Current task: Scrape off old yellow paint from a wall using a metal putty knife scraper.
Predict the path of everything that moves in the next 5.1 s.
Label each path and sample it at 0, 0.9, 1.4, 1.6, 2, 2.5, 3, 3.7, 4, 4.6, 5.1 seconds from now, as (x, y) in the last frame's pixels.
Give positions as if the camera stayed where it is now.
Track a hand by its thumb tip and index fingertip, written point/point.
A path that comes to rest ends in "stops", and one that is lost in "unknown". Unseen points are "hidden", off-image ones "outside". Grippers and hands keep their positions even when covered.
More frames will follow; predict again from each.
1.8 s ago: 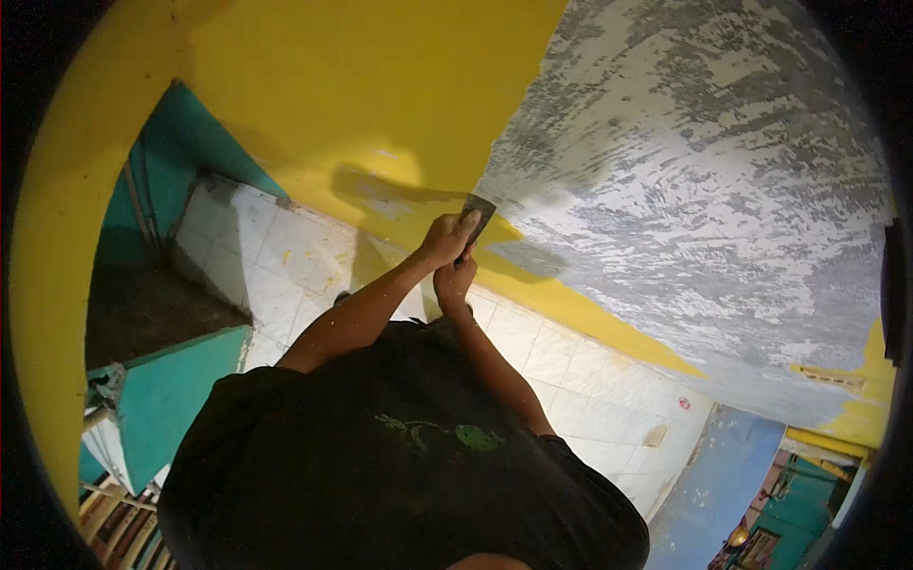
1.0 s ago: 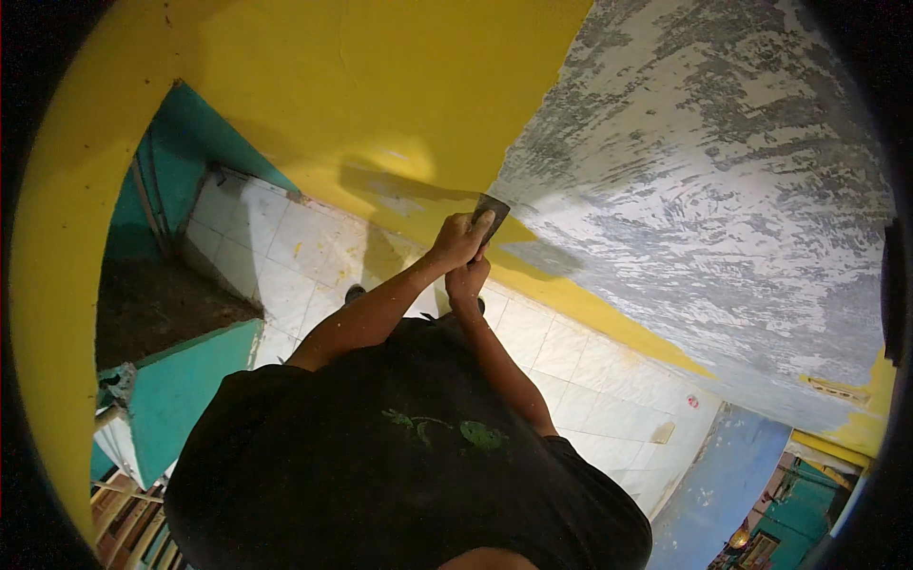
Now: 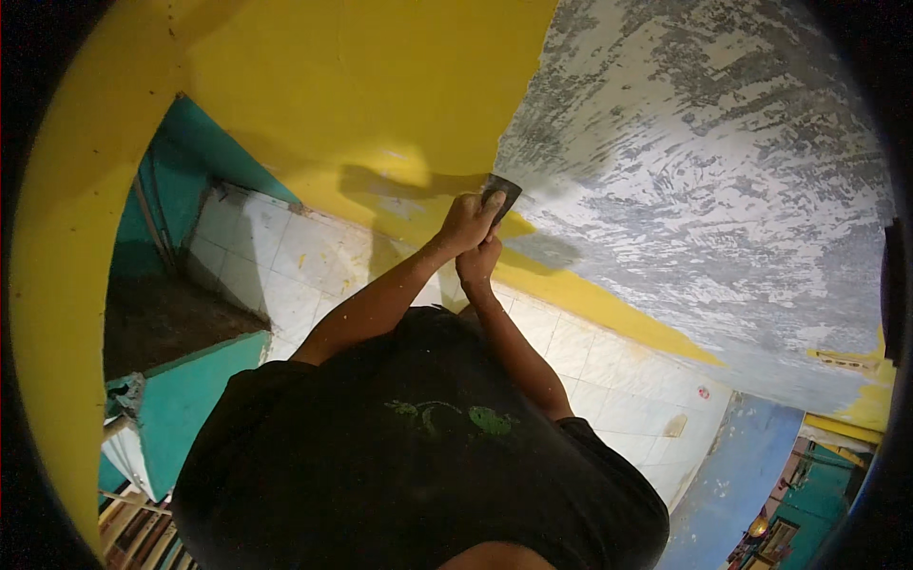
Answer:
metal putty knife with black handle: (494, 211) (491, 222) (499, 214) (500, 221) (472, 233) (470, 283) (474, 296) (479, 260) (536, 124) (584, 86) (574, 80)
left hand: (502, 199)/(485, 231) (503, 203)/(488, 237) (508, 196)/(492, 233) (509, 201)/(494, 231) (486, 213)/(479, 239) (409, 281)/(401, 284) (355, 296)/(355, 305) (441, 277)/(448, 266) (498, 87)/(515, 124) (577, 4)/(584, 41) outside/(588, 38)
right hand: (467, 226)/(469, 241) (466, 234)/(466, 245) (475, 234)/(473, 246) (475, 235)/(477, 232) (454, 248)/(453, 267) (456, 308)/(453, 300) (458, 318)/(456, 312) (503, 299)/(504, 294) (535, 199)/(535, 181) (551, 124)/(536, 121) (537, 113)/(522, 101)

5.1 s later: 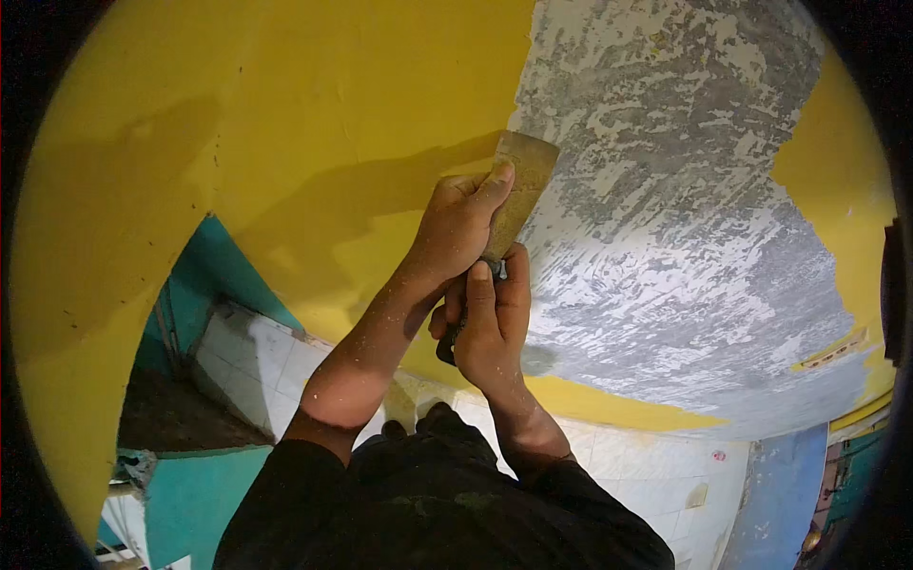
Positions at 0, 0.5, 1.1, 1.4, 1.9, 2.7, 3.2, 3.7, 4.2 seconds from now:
metal putty knife with black handle: (504, 232) (505, 225) (499, 230) (500, 227) (511, 213) (509, 203) (517, 209) (511, 193) (516, 188)
left hand: (503, 171)/(514, 194) (507, 155)/(504, 205) (503, 166)/(513, 199) (504, 161)/(513, 194) (520, 143)/(521, 180) (512, 120)/(513, 170) (525, 119)/(530, 148) (518, 102)/(537, 126) (521, 99)/(527, 140)
right hand: (480, 262)/(472, 255) (483, 253)/(475, 247) (476, 258)/(467, 250) (476, 253)/(473, 256) (489, 237)/(480, 226) (485, 227)/(478, 214) (496, 219)/(489, 204) (490, 207)/(483, 193) (498, 205)/(491, 197)

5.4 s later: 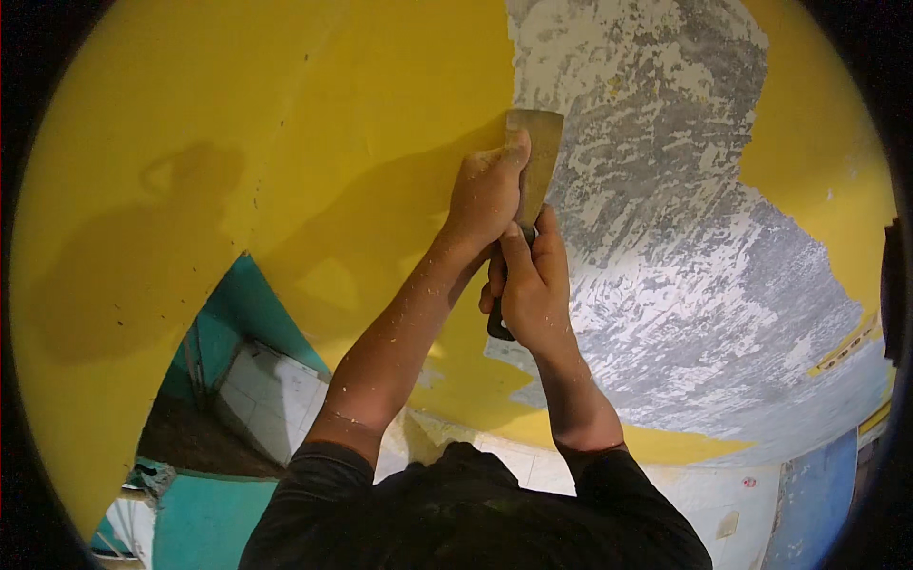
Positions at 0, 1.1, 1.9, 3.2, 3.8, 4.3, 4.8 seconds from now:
metal putty knife with black handle: (528, 211) (532, 146) (531, 134) (536, 100) (542, 86) (572, 492) (537, 478)
left hand: (522, 130)/(526, 171) (528, 65)/(541, 81) (529, 66)/(540, 82) (524, 22)/(538, 46) (522, 21)/(529, 54) (360, 484)/(356, 485) (383, 423)/(387, 430)
right hand: (512, 216)/(507, 217) (514, 174)/(507, 178) (512, 152)/(505, 160) (519, 107)/(509, 121) (522, 106)/(513, 117) (564, 500)/(563, 507) (531, 475)/(528, 484)

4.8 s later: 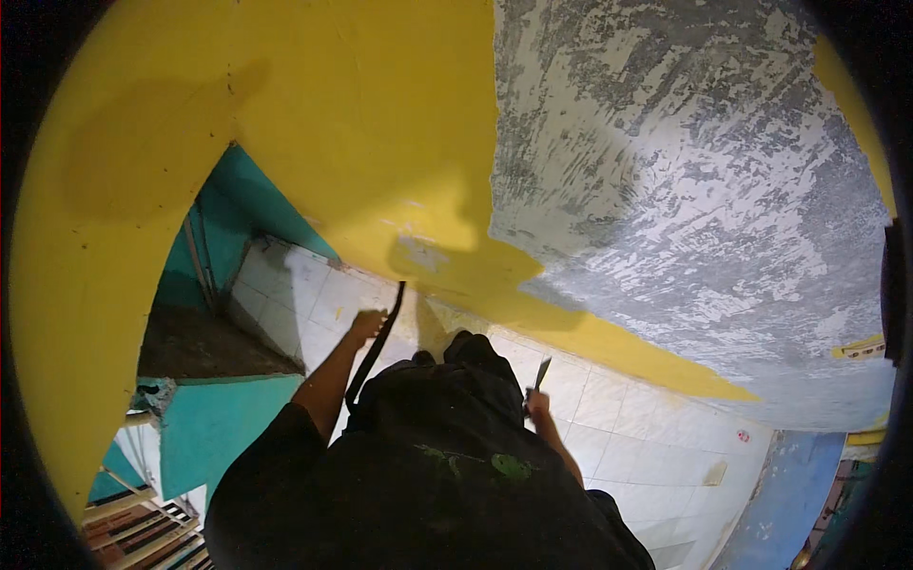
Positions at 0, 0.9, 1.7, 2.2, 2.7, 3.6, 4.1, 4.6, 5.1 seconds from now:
metal putty knife with black handle: (539, 382) (566, 384) (523, 209) (508, 210) (499, 210) (500, 214) (509, 184) (505, 201) (504, 204)
left hand: (380, 313)/(385, 320) (410, 394)/(404, 398) (498, 196)/(519, 196) (502, 167)/(500, 203) (500, 166)/(488, 201) (500, 166)/(480, 195) (505, 132)/(491, 172) (504, 142)/(492, 181) (502, 143)/(488, 184)
right hand: (533, 379)/(529, 388) (551, 394)/(554, 399) (522, 241)/(509, 252) (501, 229)/(489, 255) (491, 225)/(473, 253) (486, 246)/(468, 253) (484, 220)/(471, 232) (484, 229)/(471, 243) (480, 236)/(464, 248)

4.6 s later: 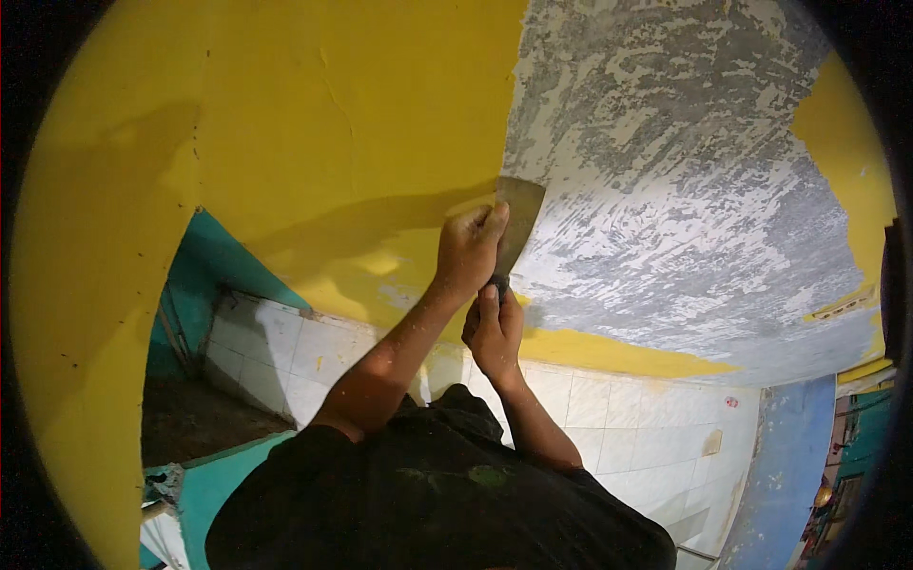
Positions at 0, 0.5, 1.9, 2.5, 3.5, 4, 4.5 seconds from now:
metal putty knife with black handle: (506, 256) (505, 258) (503, 244) (513, 214) (512, 201) (514, 186) (514, 181)
left hand: (502, 202)/(492, 239) (500, 203)/(488, 241) (495, 183)/(489, 222) (503, 154)/(497, 196) (505, 132)/(500, 179) (507, 113)/(498, 160) (507, 102)/(503, 147)
right hand: (490, 284)/(478, 297) (485, 290)/(470, 302) (481, 275)/(471, 288) (486, 255)/(470, 269) (486, 242)/(472, 258) (491, 227)/(475, 248) (488, 224)/(473, 241)

